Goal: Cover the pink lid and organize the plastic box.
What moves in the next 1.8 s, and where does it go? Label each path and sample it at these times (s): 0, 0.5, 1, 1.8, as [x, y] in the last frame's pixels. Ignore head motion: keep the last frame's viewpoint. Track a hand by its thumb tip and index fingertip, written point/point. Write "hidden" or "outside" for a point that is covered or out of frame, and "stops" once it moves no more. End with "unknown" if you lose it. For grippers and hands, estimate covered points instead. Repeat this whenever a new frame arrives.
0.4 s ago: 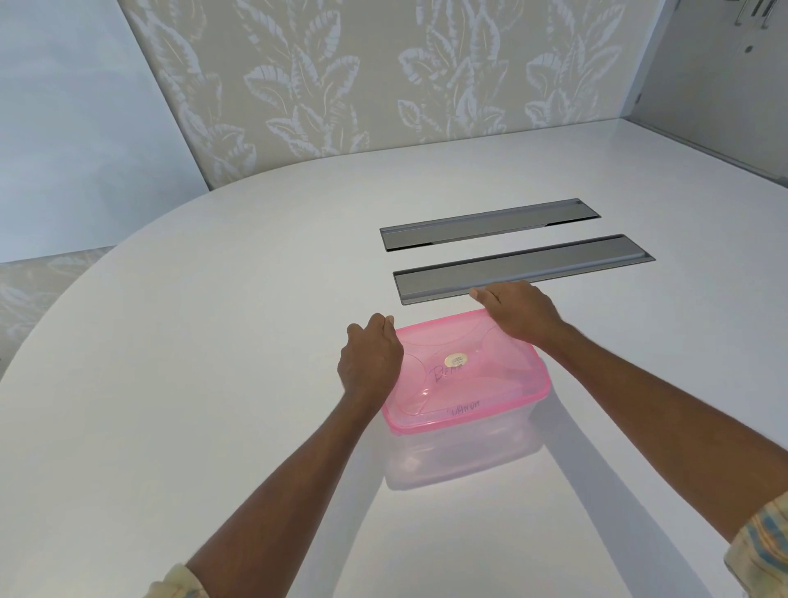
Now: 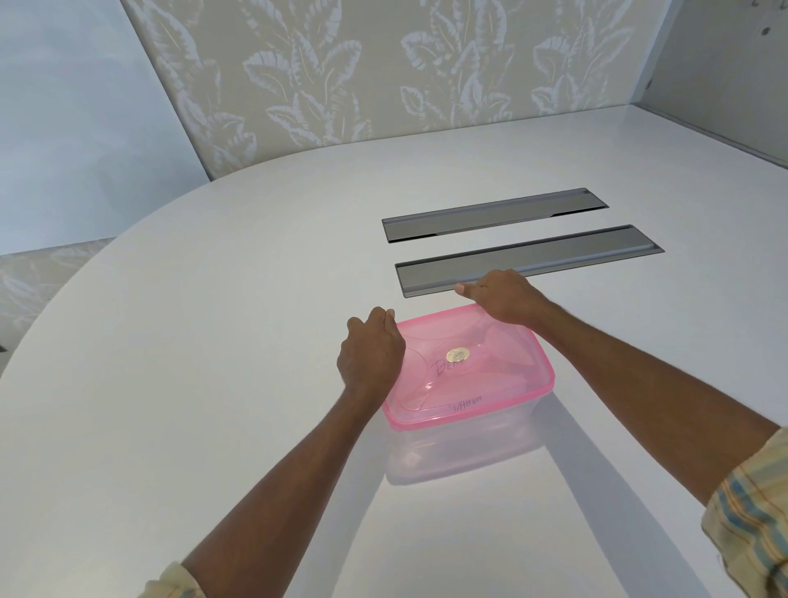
left hand: [385, 311]/[384, 328] [373, 312]/[376, 335] [365, 323]/[373, 343] [381, 363]/[380, 401]
right hand: [457, 285]/[493, 308] [461, 291]/[496, 302] [467, 282]/[501, 305] [521, 325]/[545, 372]

